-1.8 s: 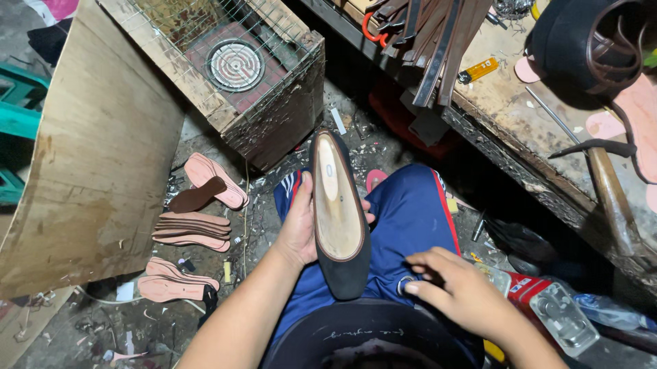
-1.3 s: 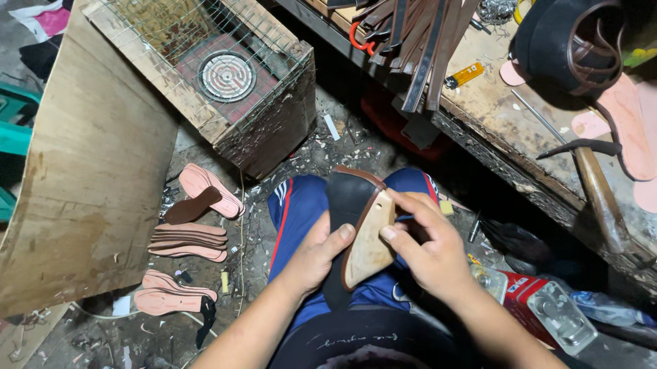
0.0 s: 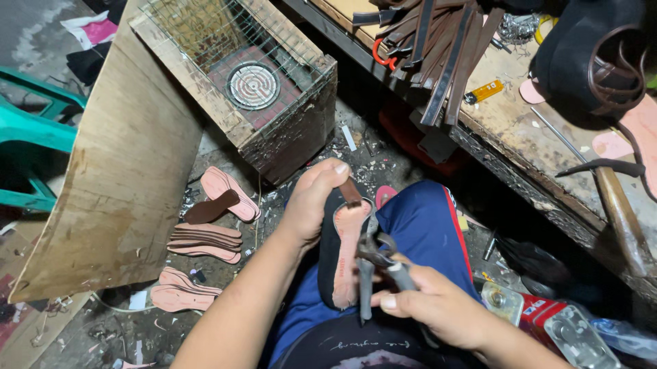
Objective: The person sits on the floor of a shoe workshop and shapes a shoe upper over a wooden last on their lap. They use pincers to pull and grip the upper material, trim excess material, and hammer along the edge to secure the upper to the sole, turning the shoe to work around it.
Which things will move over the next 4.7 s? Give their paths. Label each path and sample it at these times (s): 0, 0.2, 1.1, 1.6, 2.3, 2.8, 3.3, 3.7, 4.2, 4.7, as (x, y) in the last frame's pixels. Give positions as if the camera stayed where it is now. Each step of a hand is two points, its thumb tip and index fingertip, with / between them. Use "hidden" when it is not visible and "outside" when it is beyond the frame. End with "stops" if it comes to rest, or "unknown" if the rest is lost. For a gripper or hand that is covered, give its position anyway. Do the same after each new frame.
black shoe on wooden last: (344, 246) (337, 222) (352, 224) (319, 220) (333, 246) stops
gray-handled pincers: (378, 264) (379, 256) (393, 283) (394, 266) (456, 265) (388, 201) (387, 188) (379, 196) (380, 204) (382, 200)
left hand: (341, 168)/(349, 180) (345, 160)/(350, 170) (361, 192)/(357, 191) (320, 159)/(327, 167) (328, 162)/(339, 173) (340, 163)/(350, 176) (338, 164)/(347, 181) (334, 168)/(344, 186) stops
right hand: (387, 298)/(364, 272) (385, 278)/(353, 253) (387, 285)/(356, 284) (391, 285)/(387, 274) (454, 291)/(454, 251) (390, 221)/(392, 212) (393, 204)/(399, 196) (386, 214)/(395, 208) (378, 222)/(385, 225) (388, 203)/(381, 210)

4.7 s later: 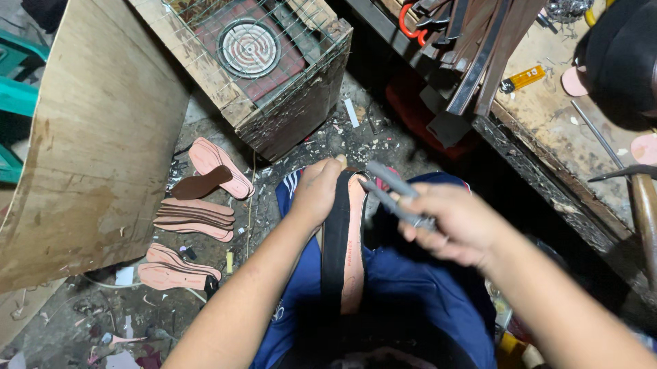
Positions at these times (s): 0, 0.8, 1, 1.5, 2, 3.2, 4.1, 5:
black shoe on wooden last: (343, 242) (343, 243) (345, 248) (334, 199) (330, 192) (308, 173) (335, 174) (344, 191)
gray-handled pincers: (398, 197) (469, 306) (443, 284) (375, 259) (373, 258) (388, 233) (504, 180) (380, 229)
left hand: (341, 156)/(354, 173) (338, 170)/(347, 185) (343, 175)/(358, 186) (349, 145)/(356, 153) (338, 136)/(347, 144) (283, 102)/(302, 103) (347, 193)/(341, 128) (353, 211)/(340, 147)
right hand: (404, 199)/(395, 206) (479, 317)/(475, 292) (432, 304)/(429, 283) (400, 292)/(354, 252) (395, 276)/(342, 245) (394, 240)/(369, 229) (463, 206)/(468, 181) (360, 235)/(367, 207)

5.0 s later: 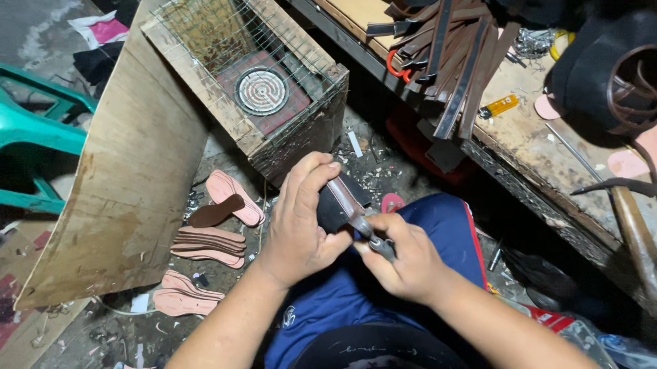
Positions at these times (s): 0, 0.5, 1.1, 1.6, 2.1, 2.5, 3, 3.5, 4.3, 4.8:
black shoe on wooden last: (339, 203) (326, 211) (316, 192) (337, 191) (352, 179) (353, 182) (310, 208) (322, 234) (323, 210) (333, 210)
gray-handled pincers: (374, 239) (370, 258) (363, 235) (375, 213) (388, 206) (383, 206) (377, 251) (384, 282) (377, 199) (389, 206)
left hand: (349, 222)/(333, 164) (332, 234)/(320, 176) (332, 210)/(304, 151) (347, 211)/(328, 146) (365, 205)/(332, 135) (366, 211)/(337, 142) (321, 218)/(300, 168) (323, 207)/(325, 208) (305, 170)/(312, 179) (318, 175)/(318, 184)
right hand: (356, 245)/(362, 219) (370, 270)/(344, 256) (356, 236)/(346, 229) (370, 231)/(371, 198) (399, 232)/(398, 178) (399, 226)/(397, 188) (379, 259)/(357, 240) (371, 275)/(350, 270) (348, 219)/(356, 196) (360, 213)/(370, 188)

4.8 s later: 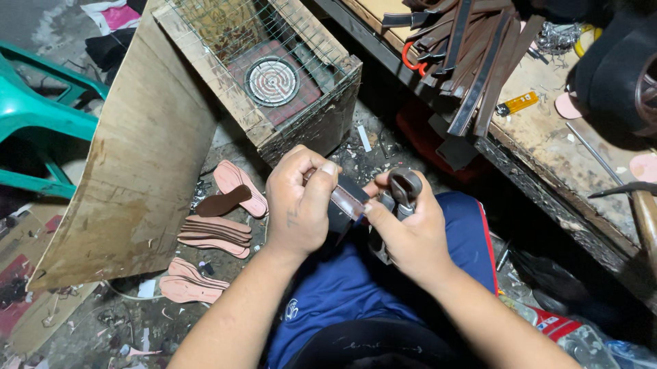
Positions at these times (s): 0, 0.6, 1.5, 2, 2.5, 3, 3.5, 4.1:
black shoe on wooden last: (343, 205) (341, 207) (316, 185) (325, 240) (362, 250) (372, 263) (364, 257) (352, 255)
gray-handled pincers: (400, 203) (397, 197) (369, 212) (437, 282) hidden hidden hidden hidden
left hand: (330, 168)/(329, 178) (328, 169)/(329, 178) (345, 218)/(290, 182) (311, 234)/(338, 201) (343, 228)/(388, 228) (366, 269)/(398, 242) (364, 244)/(386, 226) (344, 232)/(366, 217)
right hand: (370, 209)/(381, 184) (369, 206)/(379, 187) (347, 230)/(353, 204) (432, 296)/(432, 254) (409, 280)/(420, 216) (381, 283)/(400, 222) (361, 242)/(357, 193) (349, 226)/(346, 189)

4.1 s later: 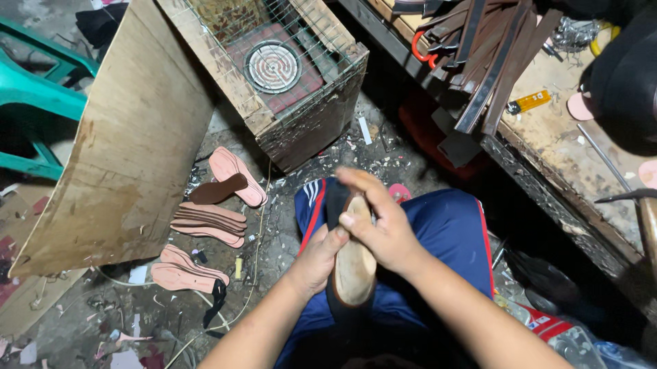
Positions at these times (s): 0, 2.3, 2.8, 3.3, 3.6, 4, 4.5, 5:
black shoe on wooden last: (351, 251) (257, 89) (257, 87) (254, 85) (221, 145) (287, 183) (346, 263) (355, 267)
left hand: (343, 227)/(366, 212) (268, 97)/(248, 87) (264, 95)/(243, 86) (260, 95)/(239, 81) (212, 131)/(220, 125) (260, 166)/(297, 164) (323, 234)/(350, 223) (343, 249)/(366, 213)

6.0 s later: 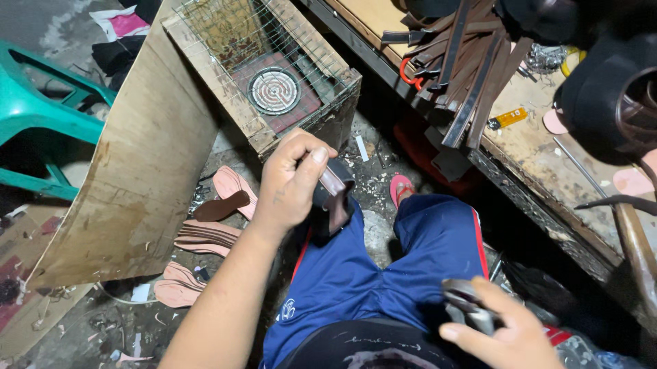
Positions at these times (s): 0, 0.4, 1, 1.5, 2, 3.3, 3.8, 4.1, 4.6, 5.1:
black shoe on wooden last: (332, 198) (355, 220) (345, 214) (320, 208) (320, 204) (319, 207) (320, 211) (314, 210) (311, 213) (302, 213)
gray-handled pincers: (467, 305) (387, 261) (376, 250) (353, 250) (354, 241) (348, 234) (343, 237) (337, 232) (325, 238) (311, 237)
left hand: (322, 153)/(329, 160) (356, 194)/(361, 195) (334, 189)/(340, 188) (327, 223)/(334, 176) (314, 218)/(321, 180) (324, 217)/(329, 194) (322, 227)/(324, 199) (314, 226)/(315, 202) (305, 226)/(305, 203) (291, 226)/(287, 201)
right hand: (446, 335)/(447, 298) (375, 286)/(376, 242) (370, 265)/(382, 250) (349, 263)/(360, 250) (344, 265)/(335, 243) (350, 250)/(352, 226) (341, 254)/(353, 239) (332, 257)/(343, 241) (320, 251)/(339, 239) (303, 255)/(323, 244)

